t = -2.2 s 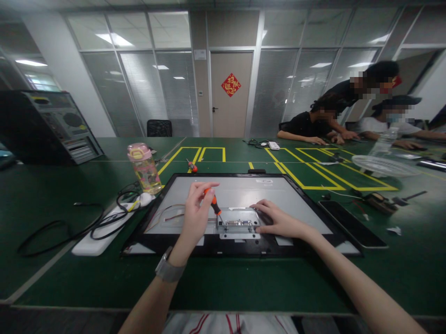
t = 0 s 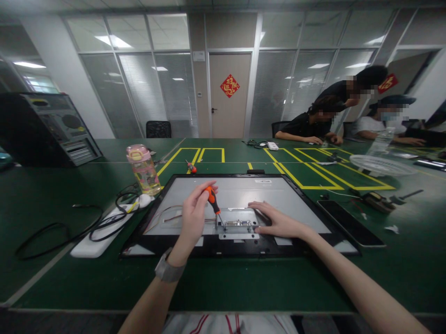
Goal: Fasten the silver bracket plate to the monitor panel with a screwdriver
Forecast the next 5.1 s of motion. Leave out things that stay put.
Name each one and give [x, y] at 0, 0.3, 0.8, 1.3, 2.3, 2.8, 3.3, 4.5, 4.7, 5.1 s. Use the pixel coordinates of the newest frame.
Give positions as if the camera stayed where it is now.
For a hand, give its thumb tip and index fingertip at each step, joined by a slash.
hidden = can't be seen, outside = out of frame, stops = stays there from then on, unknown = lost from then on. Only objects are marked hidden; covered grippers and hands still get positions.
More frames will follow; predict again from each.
left hand: [209, 190]/[216, 183] [213, 192]/[217, 187] [211, 191]/[216, 185] [210, 192]/[218, 183] [215, 196]/[221, 184] [217, 198]/[220, 185] [222, 201]/[221, 186] [221, 204]/[225, 184] [224, 202]/[224, 184] [222, 200]/[222, 183]

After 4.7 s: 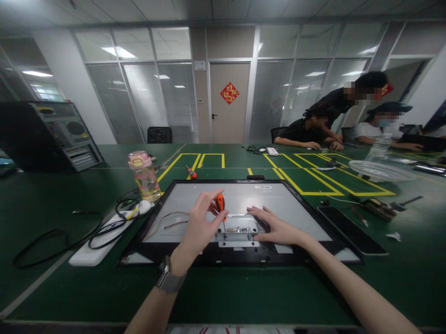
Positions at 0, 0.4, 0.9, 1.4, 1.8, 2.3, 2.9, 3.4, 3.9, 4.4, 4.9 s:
orange and black screwdriver: [222, 208] [221, 208] [230, 212] [236, 214] [238, 215] [239, 216] [239, 215] [239, 216] [247, 212] [248, 208] [246, 208]
left hand: [224, 209]/[224, 190] [222, 207]/[221, 189] [229, 210]/[223, 196] [232, 214]/[228, 200] [234, 215]/[230, 200] [235, 216]/[232, 201] [234, 215]/[230, 201] [235, 217]/[232, 202] [241, 208]/[246, 195] [248, 205]/[253, 194] [244, 203]/[254, 190]

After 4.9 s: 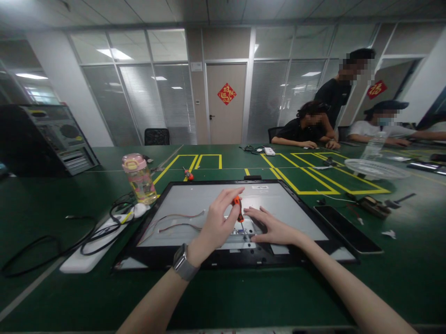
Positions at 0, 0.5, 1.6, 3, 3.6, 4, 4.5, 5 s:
orange and black screwdriver: [239, 211] [238, 213] [229, 209] [174, 218] stops
silver bracket plate: [236, 233] [236, 233] [236, 233] [234, 229] [234, 222] [234, 224] [234, 231] [234, 231]
left hand: [238, 205]/[248, 191] [241, 207]/[242, 199] [236, 205]/[230, 191] [217, 237]/[224, 214] [218, 228]/[227, 211] [218, 228]/[225, 211] [216, 239]/[225, 217] [217, 241]/[228, 219]
right hand: [251, 242]/[242, 213] [251, 241]/[242, 213] [251, 241]/[242, 213] [251, 236]/[244, 213] [249, 228]/[243, 209] [249, 228]/[243, 211] [253, 240]/[246, 215] [254, 240]/[243, 216]

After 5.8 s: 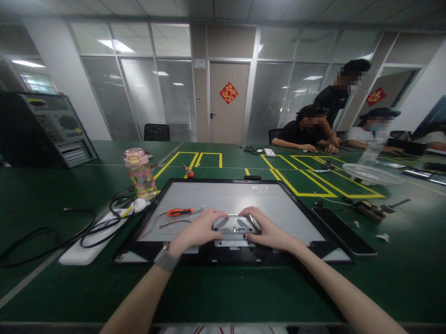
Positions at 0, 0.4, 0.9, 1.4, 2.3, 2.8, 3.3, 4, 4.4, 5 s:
orange and black screwdriver: [180, 212] [180, 212] [180, 212] [180, 212] [180, 212] [203, 193] [247, 214] [271, 201] [266, 204] [263, 206]
left hand: [222, 236]/[229, 218] [221, 235]/[229, 218] [220, 234]/[231, 221] [223, 234]/[231, 222] [199, 210]/[202, 202] [201, 201]/[202, 201] [248, 218]/[249, 202] [217, 220]/[220, 213] [218, 223]/[220, 214] [219, 223]/[222, 215]
right hand: [249, 235]/[239, 219] [249, 236]/[239, 225] [247, 231]/[238, 222] [246, 235]/[236, 223] [245, 237]/[236, 219] [249, 218]/[240, 210] [257, 217]/[245, 208] [267, 200]/[271, 194] [260, 207]/[265, 201] [258, 209]/[263, 201]

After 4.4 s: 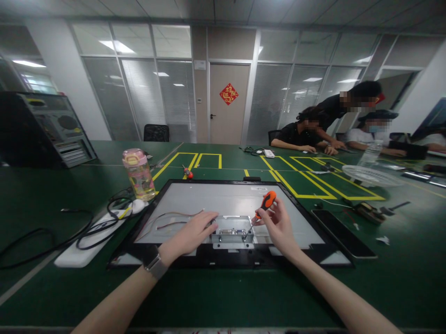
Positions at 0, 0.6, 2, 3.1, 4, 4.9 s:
orange and black screwdriver: [264, 207] [262, 208] [256, 211] stops
right hand: [259, 209]/[264, 202] [257, 211]/[262, 203] [255, 203]/[251, 196] [261, 198]/[251, 196] [260, 199]/[250, 191] [258, 198]/[252, 189]

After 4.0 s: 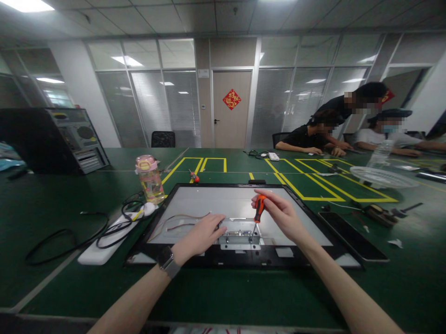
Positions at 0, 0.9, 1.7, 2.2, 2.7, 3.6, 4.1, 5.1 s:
right hand: [265, 200]/[256, 193] [264, 200]/[258, 191] [268, 198]/[258, 190] [265, 198]/[257, 190] [262, 202]/[255, 193] [262, 203]/[255, 201] [263, 205]/[256, 203] [266, 200]/[259, 196]

